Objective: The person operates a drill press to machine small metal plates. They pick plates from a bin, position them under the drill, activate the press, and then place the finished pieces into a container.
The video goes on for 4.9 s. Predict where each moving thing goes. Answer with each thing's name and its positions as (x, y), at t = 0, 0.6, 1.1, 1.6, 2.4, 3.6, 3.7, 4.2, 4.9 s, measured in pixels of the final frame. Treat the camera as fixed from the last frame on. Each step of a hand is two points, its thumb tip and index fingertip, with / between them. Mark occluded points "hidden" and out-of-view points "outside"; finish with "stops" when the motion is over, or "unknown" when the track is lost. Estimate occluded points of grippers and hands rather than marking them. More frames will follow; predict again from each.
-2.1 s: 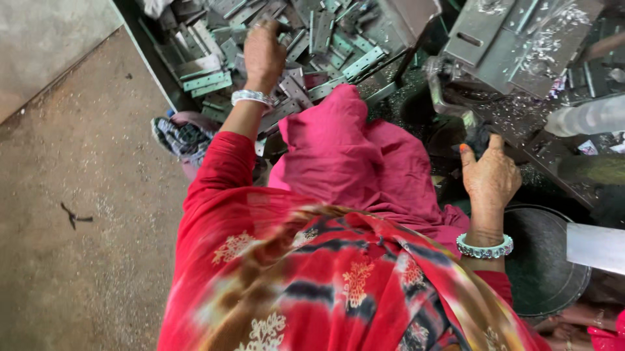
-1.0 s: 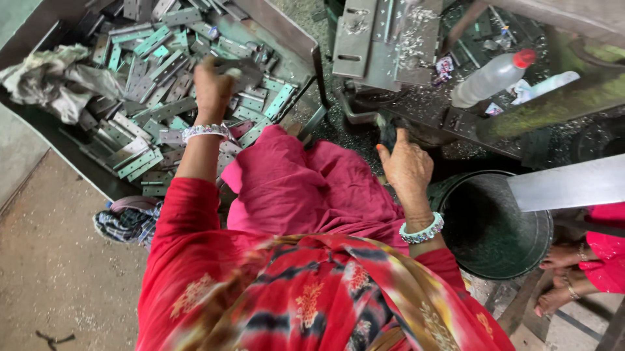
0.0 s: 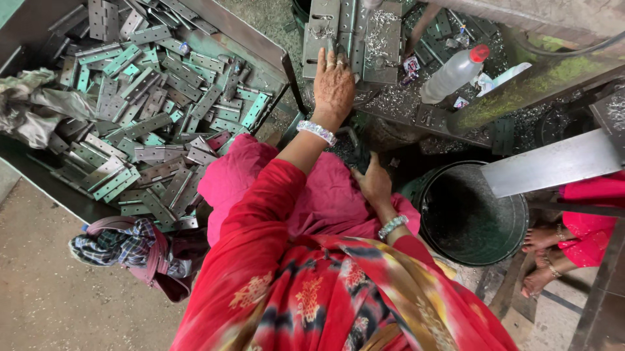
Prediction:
bent drill press lever with black grip: (357, 150) (358, 148) (358, 149) (352, 133) (356, 123) (358, 128) (360, 140) (358, 143) (357, 126)
steel hinge with holes: (350, 53) (352, 47) (351, 38) (348, 38) (346, 65) (352, 35) (353, 32) (353, 17) (349, 22)
left hand: (352, 77)/(344, 62) (351, 75)/(345, 55) (350, 68)/(347, 46) (350, 66)/(344, 44) (355, 83)/(344, 66) (350, 69)/(349, 49) (351, 61)/(349, 37) (360, 60)/(353, 33) (203, 97)/(198, 89)
right hand: (352, 168)/(374, 149) (353, 166)/(375, 148) (356, 170)/(376, 152) (354, 165)/(376, 143) (356, 158)/(378, 137) (357, 164)/(379, 149) (355, 165)/(378, 147) (355, 164)/(377, 148) (358, 161)/(383, 137)

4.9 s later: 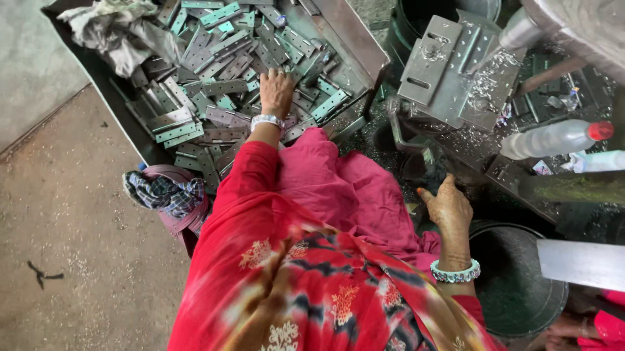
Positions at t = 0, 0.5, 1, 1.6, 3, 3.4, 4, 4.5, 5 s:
bent drill press lever with black grip: (429, 156) (430, 148) (428, 154) (426, 159) (429, 160) (431, 151) (422, 171) (423, 171) (436, 149)
steel hinge with holes: hidden (344, 91) (435, 147) (449, 100) (457, 85) (463, 75) (467, 58) (476, 47) (451, 110)
left hand: (287, 77)/(286, 68) (344, 91)/(344, 85) (435, 141)/(428, 134) (447, 104)/(441, 81) (441, 107)/(440, 94) (446, 98)/(448, 81) (449, 93)/(453, 68) (456, 77)/(461, 52) (437, 115)/(444, 96)
right hand: (418, 190)/(451, 175) (421, 160)/(443, 141) (441, 155)/(436, 142) (418, 182)/(448, 163) (415, 187)/(443, 172) (417, 186)/(443, 172) (409, 192)/(437, 178) (409, 188)/(437, 176) (424, 179)/(445, 168)

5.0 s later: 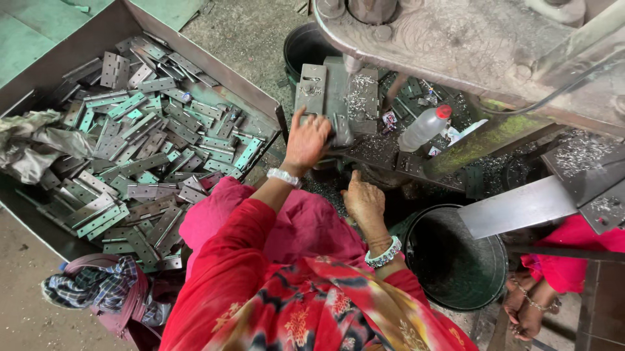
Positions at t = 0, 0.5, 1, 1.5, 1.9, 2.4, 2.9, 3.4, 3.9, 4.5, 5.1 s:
bent drill press lever with black grip: (342, 164) (341, 166) (341, 171) (342, 170) (342, 178) (344, 189) (343, 184) (343, 182) (353, 171) (339, 162) (343, 161)
steel hinge with holes: (336, 130) (326, 116) (333, 118) (333, 111) (329, 111) (332, 100) (330, 95) (323, 90) (334, 80) stops
left hand: (329, 137)/(327, 121) (336, 127)/(328, 113) (333, 136)/(326, 122) (333, 129)/(328, 121) (335, 132)/(326, 118) (336, 124)/(330, 108) (337, 119)/(332, 100) (350, 134)/(331, 99) (341, 99)/(339, 84) (232, 135)/(215, 128) (204, 112)/(194, 115)
right hand: (342, 191)/(356, 177) (343, 197)/(357, 170) (342, 198)/(357, 171) (347, 201)/(361, 174) (343, 210)/(359, 185) (342, 206)/(360, 191) (342, 203)/(363, 185) (342, 203)/(362, 183) (349, 196)/(371, 176) (341, 177)/(358, 169) (347, 180)/(363, 169)

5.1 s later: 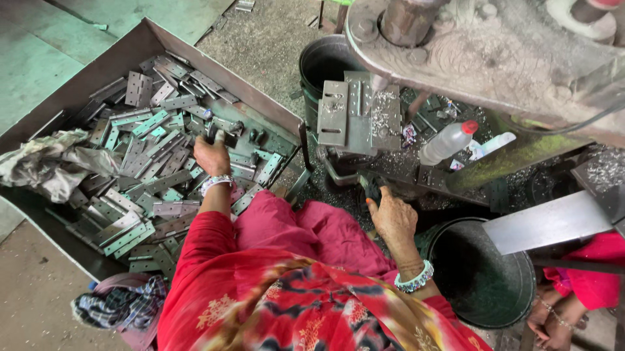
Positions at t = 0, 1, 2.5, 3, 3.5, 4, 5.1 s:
bent drill press lever with black grip: (364, 181) hidden (362, 199) (359, 202) (359, 189) (361, 204) (358, 189)
steel hinge with holes: (214, 135) (370, 192) (354, 136) (351, 132) (353, 114) (353, 108) (348, 141)
left hand: (224, 132)/(214, 135) (363, 182)/(360, 176) (354, 150)/(349, 137) (348, 152)/(346, 146) (351, 142)/(349, 128) (349, 129)/(348, 115) (355, 150)/(344, 135)
right hand: (368, 201)/(384, 190) (388, 200)/(374, 185) (361, 227)/(380, 202) (362, 229)/(378, 210) (361, 227)/(378, 208) (359, 229)/(377, 211) (358, 220)/(375, 200)

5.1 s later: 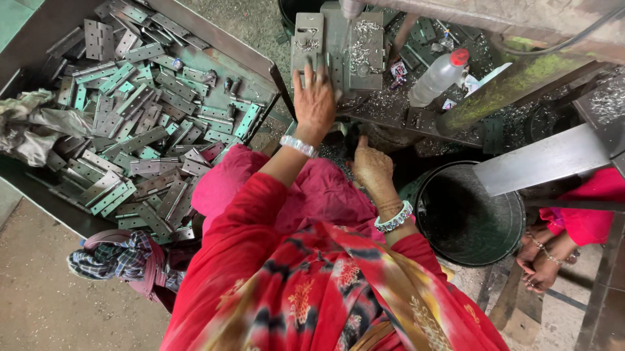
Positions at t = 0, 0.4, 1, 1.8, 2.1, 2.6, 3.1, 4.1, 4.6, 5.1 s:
steel hinge with holes: (331, 75) (334, 56) (331, 42) (336, 42) (336, 37) (335, 24) (335, 31) (332, 30) (333, 39) (338, 29)
left hand: (340, 85)/(326, 68) (342, 74)/(327, 56) (330, 72)/(320, 63) (332, 71)/(320, 58) (331, 71)/(322, 50) (330, 64)/(322, 50) (330, 64)/(320, 53) (332, 68)/(325, 54) (336, 68)/(327, 52) (335, 60)/(330, 42)

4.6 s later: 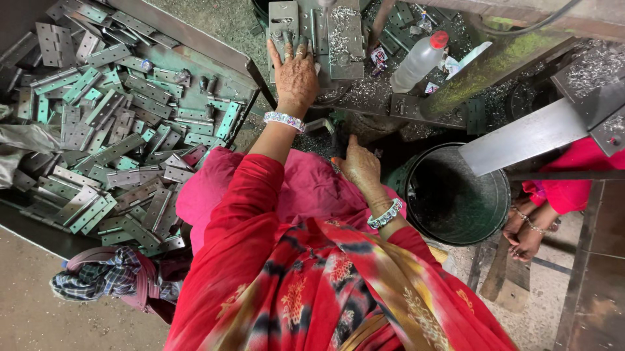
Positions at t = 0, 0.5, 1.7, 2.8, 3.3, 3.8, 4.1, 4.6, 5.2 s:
bent drill press lever with black grip: (331, 128) (334, 130) (334, 119) (335, 119) (335, 116) (338, 117) (336, 120) (333, 124) (329, 128)
steel hinge with holes: hidden hidden hidden hidden (161, 143) (296, 117) (336, 123) (338, 122) (315, 74)
left hand: (317, 62)/(307, 45) (316, 53)/(310, 34) (194, 154)/(153, 146) (183, 157)/(171, 147) (156, 141)/(153, 129) (289, 105)/(276, 72) (335, 105)/(316, 74) (329, 112)/(326, 102) (318, 98)/(309, 81)
right hand: (335, 161)/(354, 140) (335, 162)/(355, 140) (334, 141)/(351, 129) (335, 143)/(354, 127) (335, 141)/(354, 126) (332, 144)/(351, 108) (336, 143)/(350, 112) (348, 133)/(347, 119) (328, 149)/(345, 125)

